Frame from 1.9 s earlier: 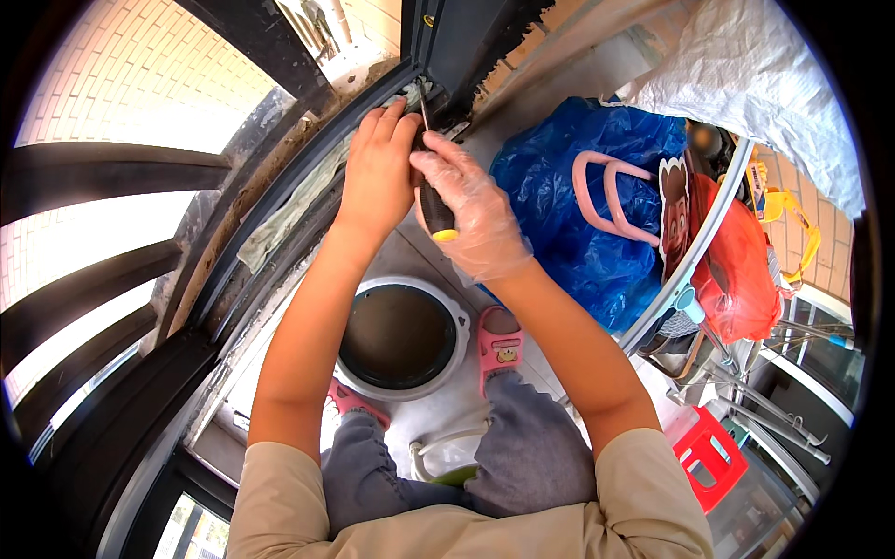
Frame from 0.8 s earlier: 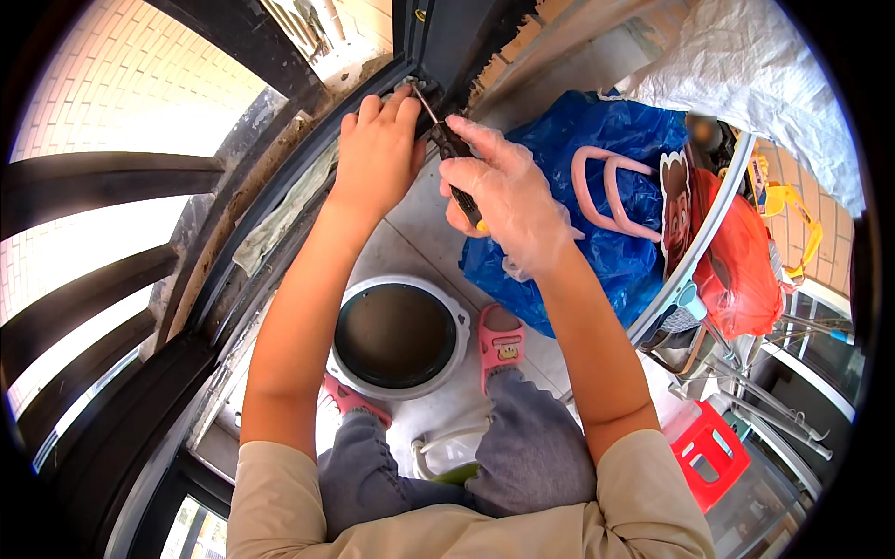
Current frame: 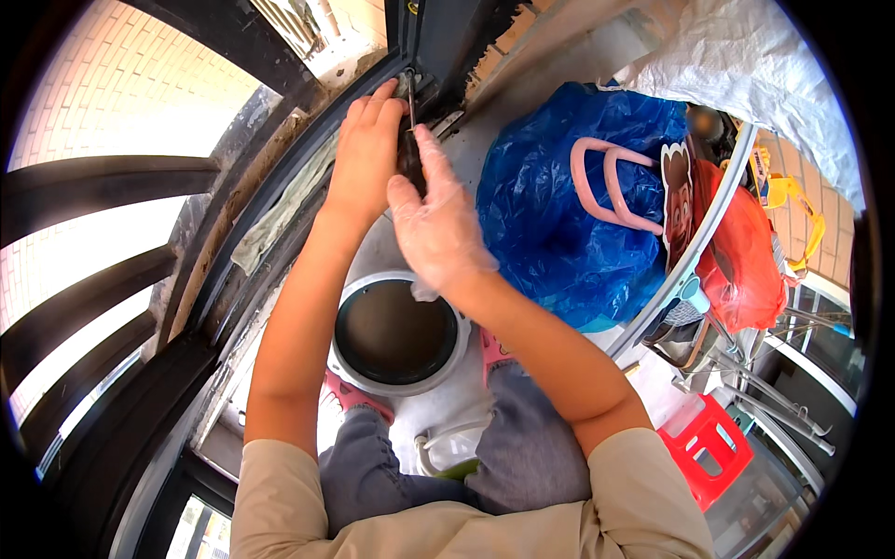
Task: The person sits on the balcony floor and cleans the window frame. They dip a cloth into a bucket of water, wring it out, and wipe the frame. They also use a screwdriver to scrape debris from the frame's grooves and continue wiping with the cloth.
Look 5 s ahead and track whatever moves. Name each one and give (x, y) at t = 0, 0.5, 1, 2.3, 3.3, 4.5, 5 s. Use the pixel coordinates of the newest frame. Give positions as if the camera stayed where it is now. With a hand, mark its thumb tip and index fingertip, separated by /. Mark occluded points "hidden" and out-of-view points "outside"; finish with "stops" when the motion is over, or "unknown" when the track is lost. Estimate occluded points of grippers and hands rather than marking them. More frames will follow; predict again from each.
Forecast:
black and yellow screwdriver: (410, 140) (417, 134) (427, 136) (414, 116) (365, 142) (284, 219) (256, 281)
pale green cloth: (299, 190) (295, 193) (308, 172) (286, 209) (269, 230) (231, 289) (222, 294)
left hand: (400, 137)/(403, 109) (390, 144)/(395, 120) (340, 183)/(344, 155) (258, 264)/(248, 263) (264, 275)/(251, 265) (253, 328)/(242, 330) (219, 328)/(207, 324)
right hand: (392, 178)/(422, 134) (395, 162)/(416, 123) (442, 169)/(440, 124) (459, 125)/(416, 102) (407, 129)/(363, 120) (321, 209)/(270, 210) (286, 272)/(247, 269)

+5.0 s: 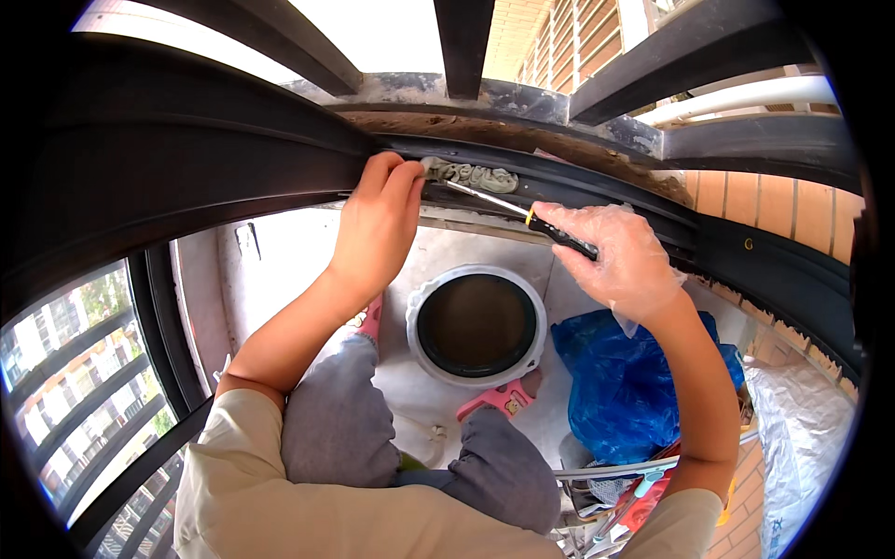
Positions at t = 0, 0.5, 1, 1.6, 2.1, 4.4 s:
black and yellow screwdriver: (531, 219) (515, 197) (461, 183) (446, 183) (453, 187) (441, 167)
pale green cloth: (468, 175) (448, 172) (425, 167) (424, 165) (431, 167) (416, 168)
left hand: (420, 185)/(418, 170) (430, 221)/(432, 190) (431, 232)/(432, 202) (431, 270)/(436, 250) (417, 283)/(424, 269) (403, 295)/(409, 282)
right hand: (565, 250)/(541, 207) (548, 229)/(526, 185) (492, 208)/(471, 169) (476, 210)/(455, 175) (487, 210)/(463, 177) (482, 182)/(441, 153)

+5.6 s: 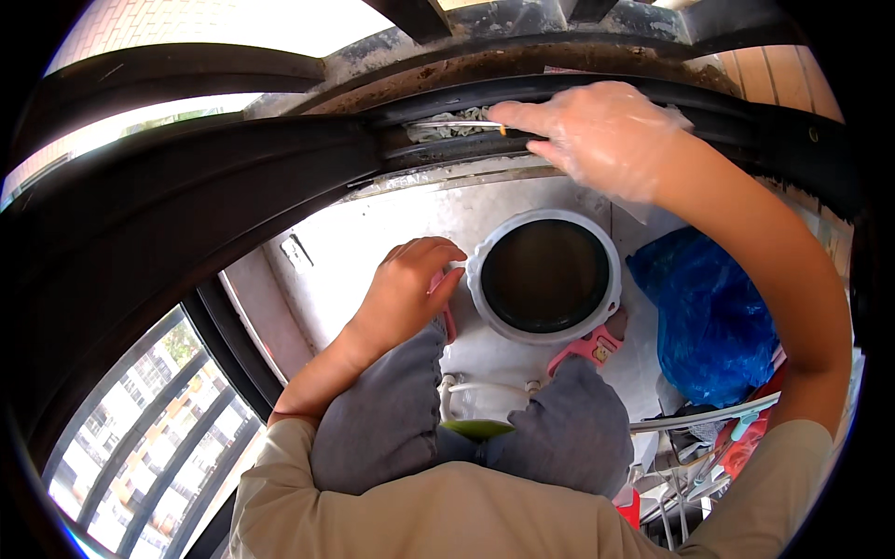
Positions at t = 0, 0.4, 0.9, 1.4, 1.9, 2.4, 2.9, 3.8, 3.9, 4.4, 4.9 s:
black and yellow screwdriver: (501, 127) (502, 121) (451, 133) (459, 133) (478, 115) (446, 123) (600, 114) (482, 147) (488, 145) (523, 148) (504, 145)
pale green cloth: (454, 123) (455, 124) (433, 126) (425, 127) (455, 125) (419, 130) (545, 113) (487, 118) stops
left hand: (458, 273)/(460, 261) (466, 273)/(468, 260) (480, 274)/(485, 259) (473, 274)/(478, 260) (463, 273)/(466, 260) (470, 275)/(474, 260) (466, 275)/(469, 261) (481, 279)/(489, 265) (476, 279)/(482, 264) (444, 178)/(433, 140) (466, 164)/(446, 133)
right hand: (547, 144)/(513, 116) (527, 133)/(492, 99) (509, 137)/(461, 114) (501, 138)/(461, 112) (527, 109)/(473, 94) (536, 125)/(498, 108) (662, 128)/(632, 107) (522, 165)/(515, 136) (527, 168)/(518, 134) (534, 162)/(545, 138) (510, 164)/(528, 141)

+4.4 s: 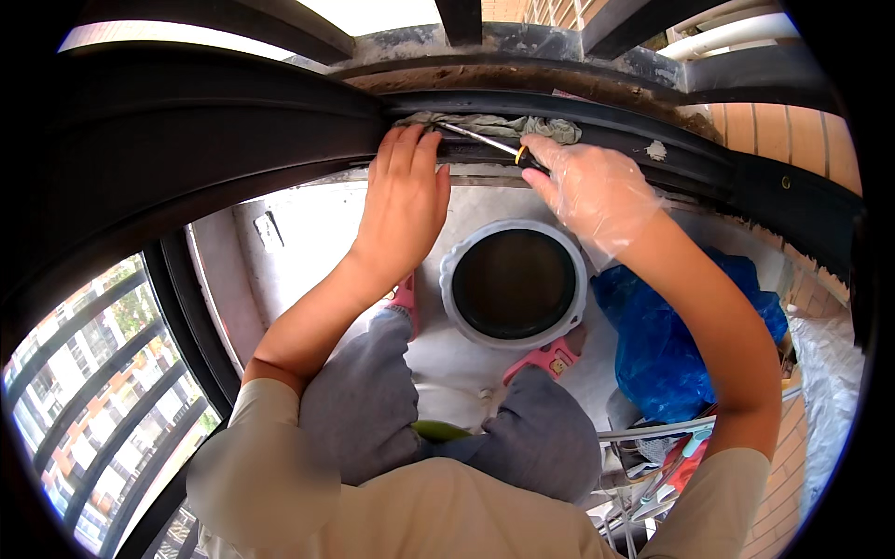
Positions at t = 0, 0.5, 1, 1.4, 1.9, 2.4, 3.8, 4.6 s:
black and yellow screwdriver: (522, 157) (504, 152) (584, 173) (651, 205) (646, 182) (621, 168) (624, 365) (563, 409)
pale green cloth: (487, 126) (491, 126) (530, 127) (540, 128) (531, 130) (505, 126) (523, 283) (512, 252)
left hand: (443, 172)/(442, 134) (465, 163)/(454, 131) (513, 171)/(525, 147) (500, 130)/(505, 119) (459, 145)/(463, 135) (479, 148)/(463, 129) (513, 290)/(524, 268) (499, 278)/(505, 267)
right hand: (531, 171)/(543, 152) (507, 170)/(526, 152) (583, 187)/(602, 174) (652, 222)/(666, 216) (649, 198)/(664, 189) (630, 187)/(644, 177) (618, 387)/(631, 375) (549, 408)/(559, 409)

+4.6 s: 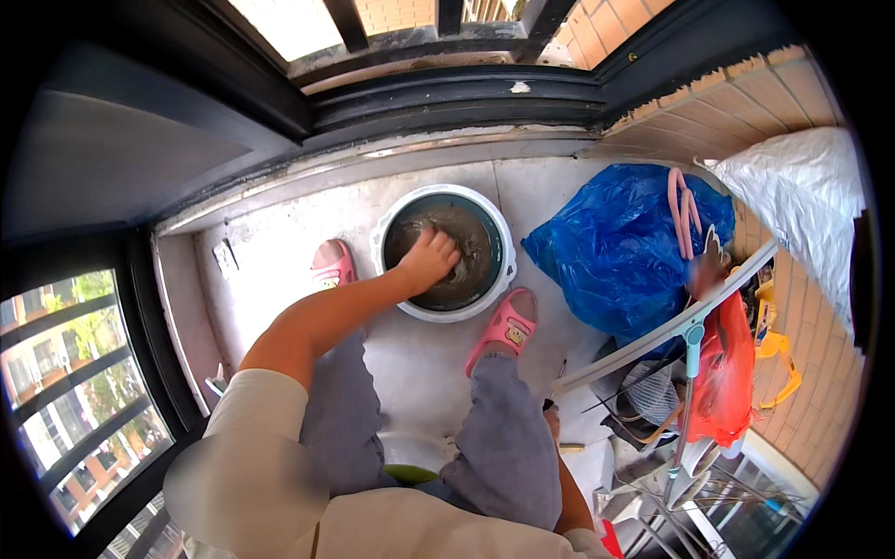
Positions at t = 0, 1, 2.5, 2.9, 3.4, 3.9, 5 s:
pale green cloth: (445, 240) (466, 277) (443, 252) (436, 243) (434, 235) stops
left hand: (439, 267)/(442, 258) (444, 288)/(455, 256) (429, 227)/(431, 231) (427, 250)/(421, 236) (429, 243)/(429, 237) (425, 248)/(421, 234) (459, 230)/(471, 233)
right hand: (533, 409)/(546, 409) (590, 444)/(590, 438) (445, 279)/(438, 245) (462, 250)/(462, 235) (442, 257)/(446, 226) (447, 260)/(449, 228) (439, 239)/(447, 237)

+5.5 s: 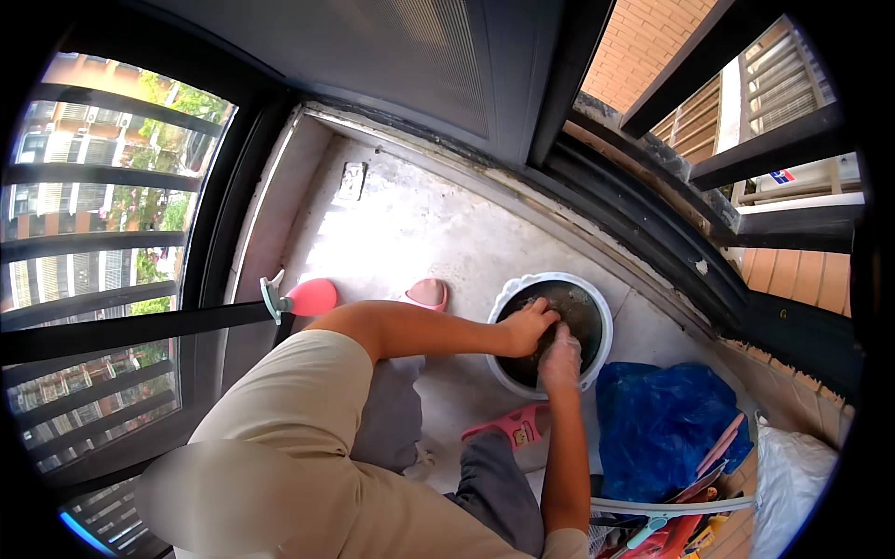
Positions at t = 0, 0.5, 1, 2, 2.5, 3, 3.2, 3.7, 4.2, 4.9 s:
pale green cloth: (550, 330) (575, 328) (575, 366) (554, 341) (553, 338) (551, 335) (562, 326) (609, 302) (706, 270) (714, 278)
left hand: (536, 341)/(552, 318) (572, 337)/(573, 326) (587, 378)/(574, 359) (572, 334)/(558, 321) (562, 370)/(536, 364) (546, 321)/(544, 318) (563, 330)/(570, 319) (586, 305)/(604, 286) (679, 253)/(697, 246) (691, 296)/(715, 292)
right hand: (549, 341)/(555, 332) (584, 332)/(570, 320) (560, 380)/(550, 385) (530, 351)/(538, 353) (516, 371)/(519, 371) (540, 337)/(561, 322) (564, 337)/(567, 324) (639, 322)/(638, 309) (731, 294)/(734, 299) (710, 301)/(719, 300)

